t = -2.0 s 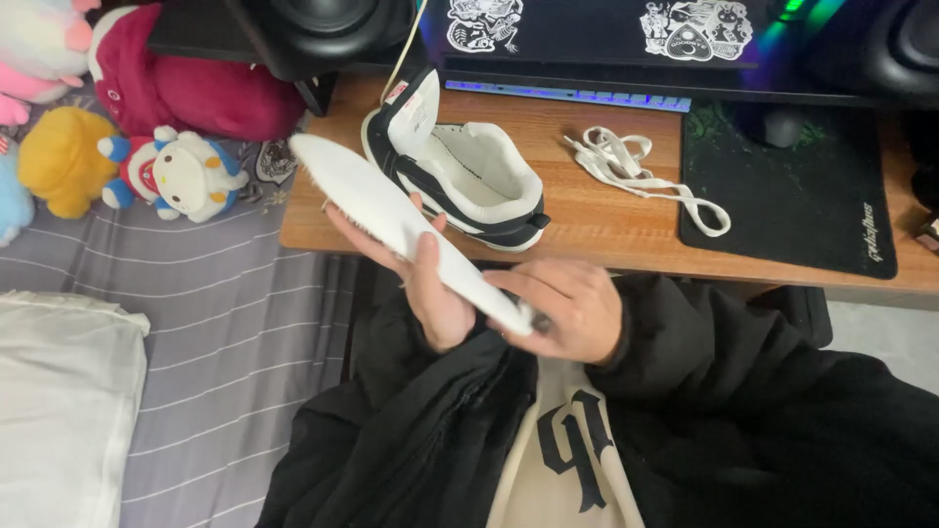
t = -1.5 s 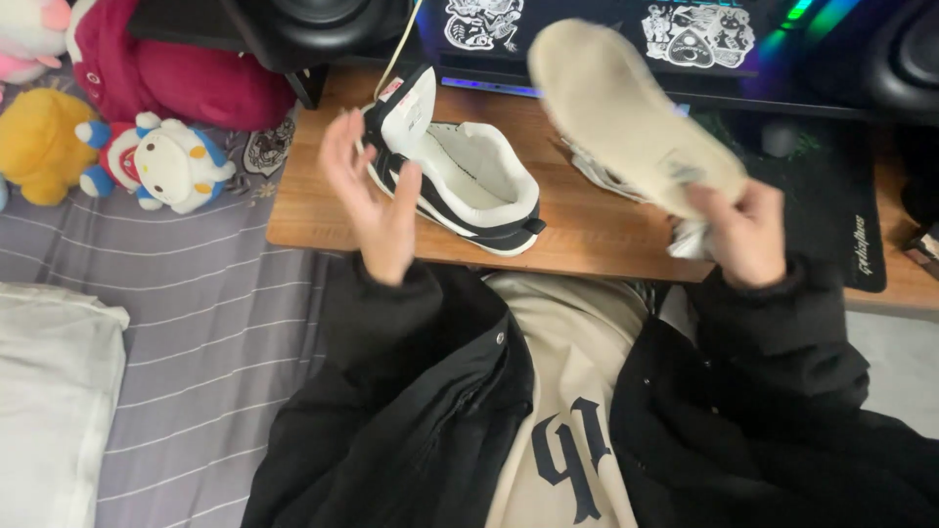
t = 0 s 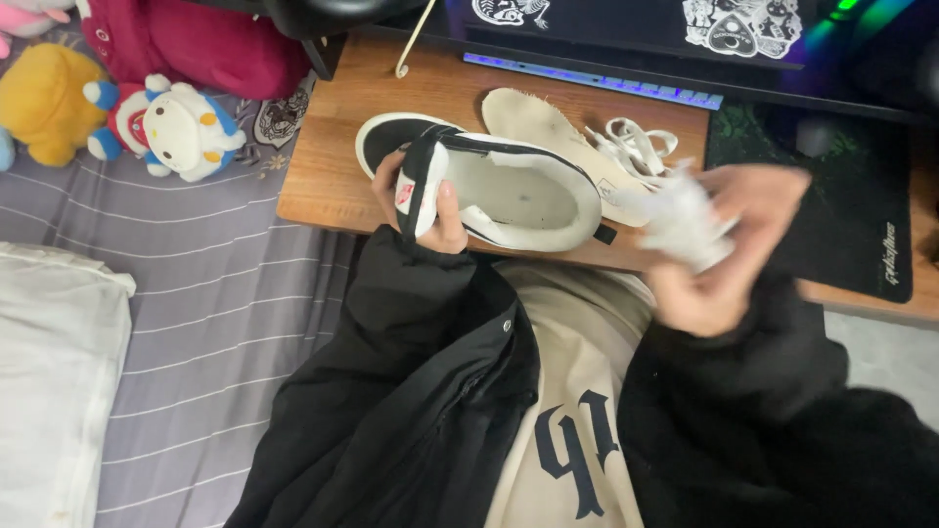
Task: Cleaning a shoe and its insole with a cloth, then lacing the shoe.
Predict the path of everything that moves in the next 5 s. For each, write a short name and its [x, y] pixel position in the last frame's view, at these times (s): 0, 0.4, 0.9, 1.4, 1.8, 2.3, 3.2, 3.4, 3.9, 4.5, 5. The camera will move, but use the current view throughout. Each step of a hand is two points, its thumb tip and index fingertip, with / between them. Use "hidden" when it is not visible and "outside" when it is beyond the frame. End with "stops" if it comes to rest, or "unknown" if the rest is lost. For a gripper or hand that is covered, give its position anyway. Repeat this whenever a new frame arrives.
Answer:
black and white sneaker: [481, 183] [486, 177] [494, 178] stops
white cloth: [678, 220] [482, 199] hidden hidden hidden [493, 179] hidden hidden [487, 171] hidden hidden
left hand: [446, 181]/[397, 154] [431, 180]/[396, 162] [463, 190]/[417, 166] [466, 175]/[437, 140] [467, 162]/[452, 149] [483, 197]/[447, 138] [480, 205]/[442, 139] [480, 211]/[442, 143] [478, 203]/[446, 142] [475, 204]/[441, 137] [482, 190]/[444, 144]
right hand: [633, 244]/[648, 185] [485, 209]/[498, 219] [509, 196]/[491, 190] [496, 192]/[495, 203] [496, 193]/[498, 197] [522, 203]/[506, 199] [490, 186]/[491, 190] [491, 187]/[490, 191] [499, 189]/[483, 191] [491, 188]/[497, 201] [516, 202]/[518, 212]

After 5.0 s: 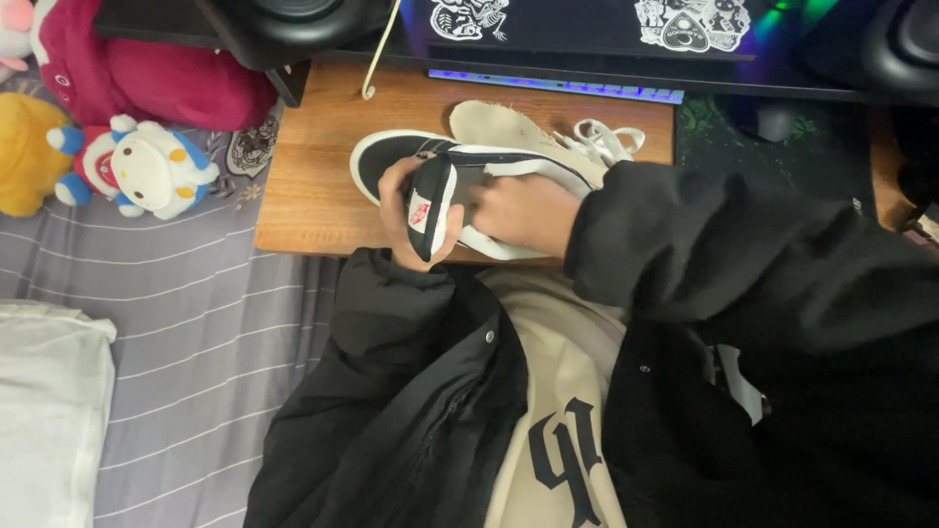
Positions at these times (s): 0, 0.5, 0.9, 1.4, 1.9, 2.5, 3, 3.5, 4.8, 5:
right hand: [494, 211]/[497, 221] [503, 217]/[505, 218] [479, 221]/[469, 216] [444, 190]/[429, 191] [473, 208]/[480, 214] [456, 199]/[444, 202] [478, 209]/[472, 202] [451, 208]/[448, 207] [442, 196]/[441, 199] [450, 200]/[450, 203]

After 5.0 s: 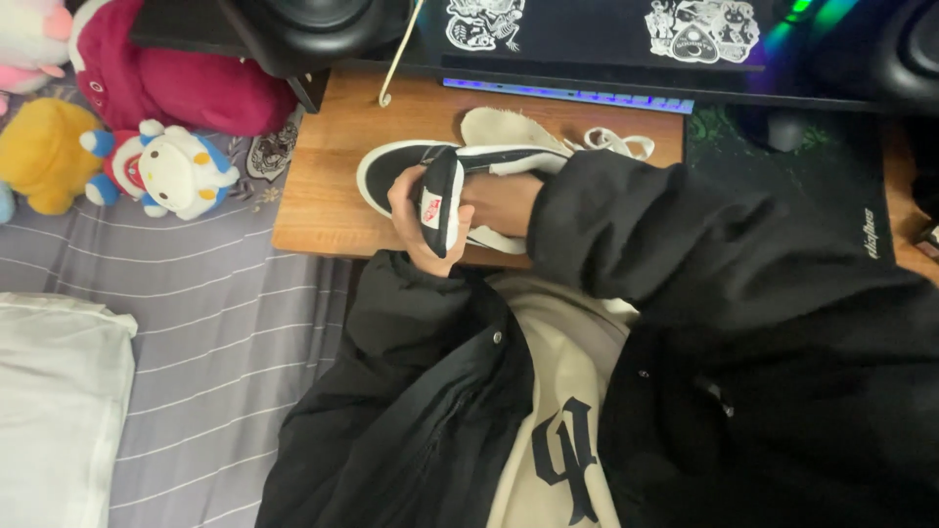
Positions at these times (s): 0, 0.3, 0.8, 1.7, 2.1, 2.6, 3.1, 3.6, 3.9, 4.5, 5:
black and white sneaker: [469, 197] [475, 195] [472, 195] [483, 199] [477, 195] [476, 199] [481, 198] [480, 198] [477, 202] [490, 204] [486, 204]
left hand: [472, 208]/[419, 169] [468, 211]/[419, 167] [466, 212]/[421, 165] [466, 208]/[421, 165] [472, 207]/[424, 163] [475, 207]/[426, 166] [477, 204]/[429, 166] [473, 166]/[437, 139] [476, 168]/[447, 142] [477, 159]/[445, 139] [468, 167]/[435, 137]
right hand: [462, 200]/[463, 203] [479, 210]/[482, 214] [465, 196]/[468, 205] [492, 216]/[495, 215] [472, 209]/[474, 222] [480, 215]/[488, 222] [490, 227]/[515, 226] [512, 192]/[512, 193] [496, 187]/[507, 197] [556, 184]/[564, 196] [486, 161]/[497, 164]

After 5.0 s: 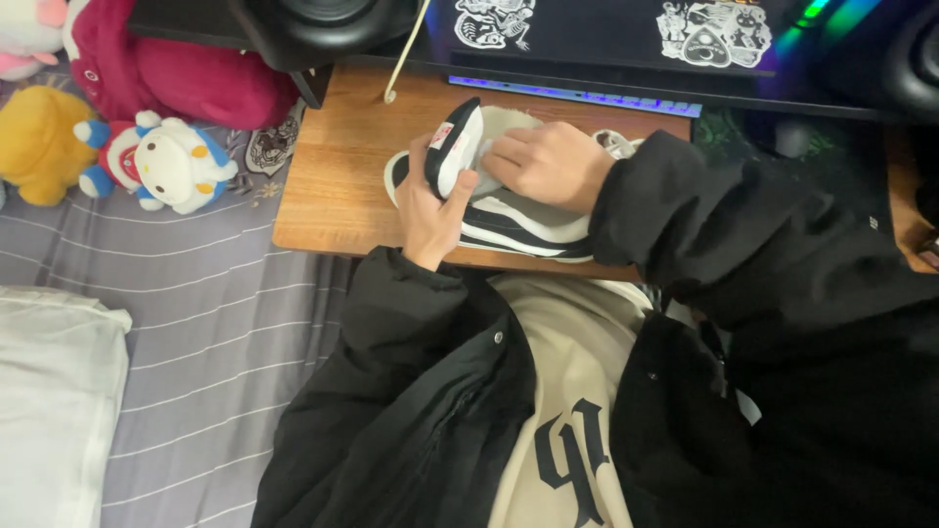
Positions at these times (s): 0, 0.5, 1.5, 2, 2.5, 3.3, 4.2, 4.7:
black and white sneaker: [493, 205] [484, 205] [480, 209] [490, 207] [503, 209] [502, 212] [509, 213] [511, 216]
white cloth: [486, 164] hidden hidden [485, 205] [511, 185] [500, 169] [539, 161] [569, 176]
left hand: [476, 168]/[442, 136] [471, 160]/[439, 139] [464, 224]/[432, 160] [465, 221]/[426, 164] [468, 176]/[429, 145] [474, 166]/[446, 140] stops
right hand: [494, 161]/[504, 165] [490, 171]/[493, 178] [476, 228]/[463, 203] [484, 207]/[473, 209] [540, 198]/[511, 186] [506, 199]/[505, 202] [543, 172]/[518, 146] [536, 206]/[552, 184]

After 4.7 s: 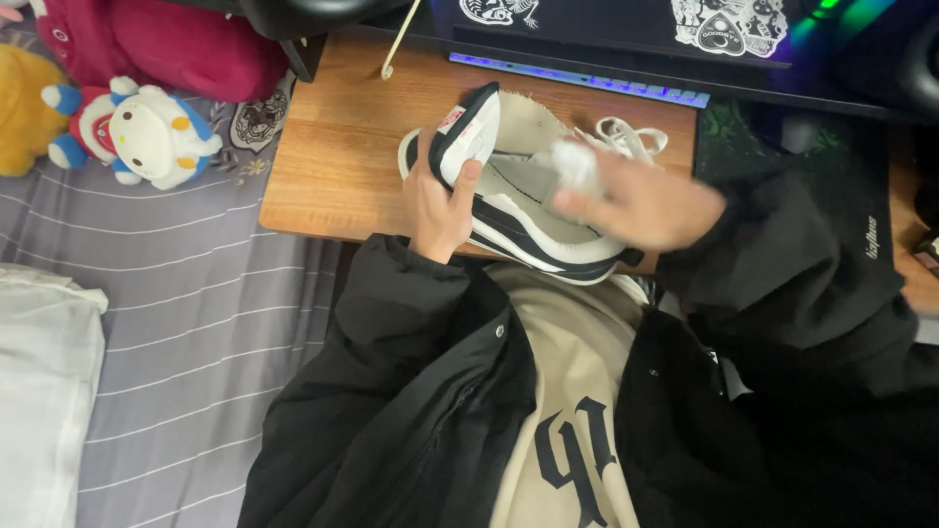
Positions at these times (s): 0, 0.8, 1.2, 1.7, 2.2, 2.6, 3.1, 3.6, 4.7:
beige insole: [531, 126] [531, 126] [531, 126] [531, 126] [531, 126] [531, 126] [585, 119] [669, 82] hidden
white cloth: [575, 167] [553, 247] [712, 162] [748, 153] [799, 168] [825, 171] stops
left hand: [479, 158]/[448, 124] [482, 155]/[449, 125] [482, 161]/[460, 122] [474, 173]/[454, 130] [460, 240]/[439, 184] [475, 234]/[415, 186] [496, 189]/[440, 158] [507, 192]/[450, 161] [514, 198]/[471, 163]
right hand: [540, 198]/[555, 174] [562, 255]/[555, 233] [732, 138]/[701, 175] [788, 157]/[790, 111] [805, 174]/[867, 117] [547, 184]/[567, 100] [564, 166]/[572, 109] [641, 158]/[647, 92] [648, 252]/[670, 184]

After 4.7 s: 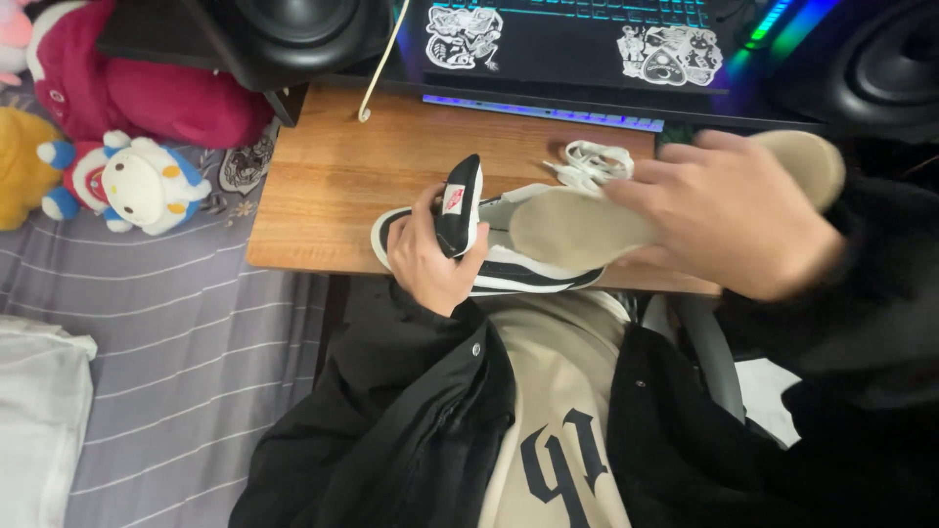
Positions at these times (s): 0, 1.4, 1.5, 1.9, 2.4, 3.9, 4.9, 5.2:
beige insole: [668, 202] [541, 231] [530, 234] [535, 238] [528, 248] [535, 257] stops
right hand: [611, 263]/[624, 199] [543, 264]/[550, 203] [523, 261]/[524, 211] [564, 227]/[561, 192] [556, 267]/[557, 258] [583, 261]/[577, 255] [590, 259]/[596, 211] [588, 228]/[589, 222]

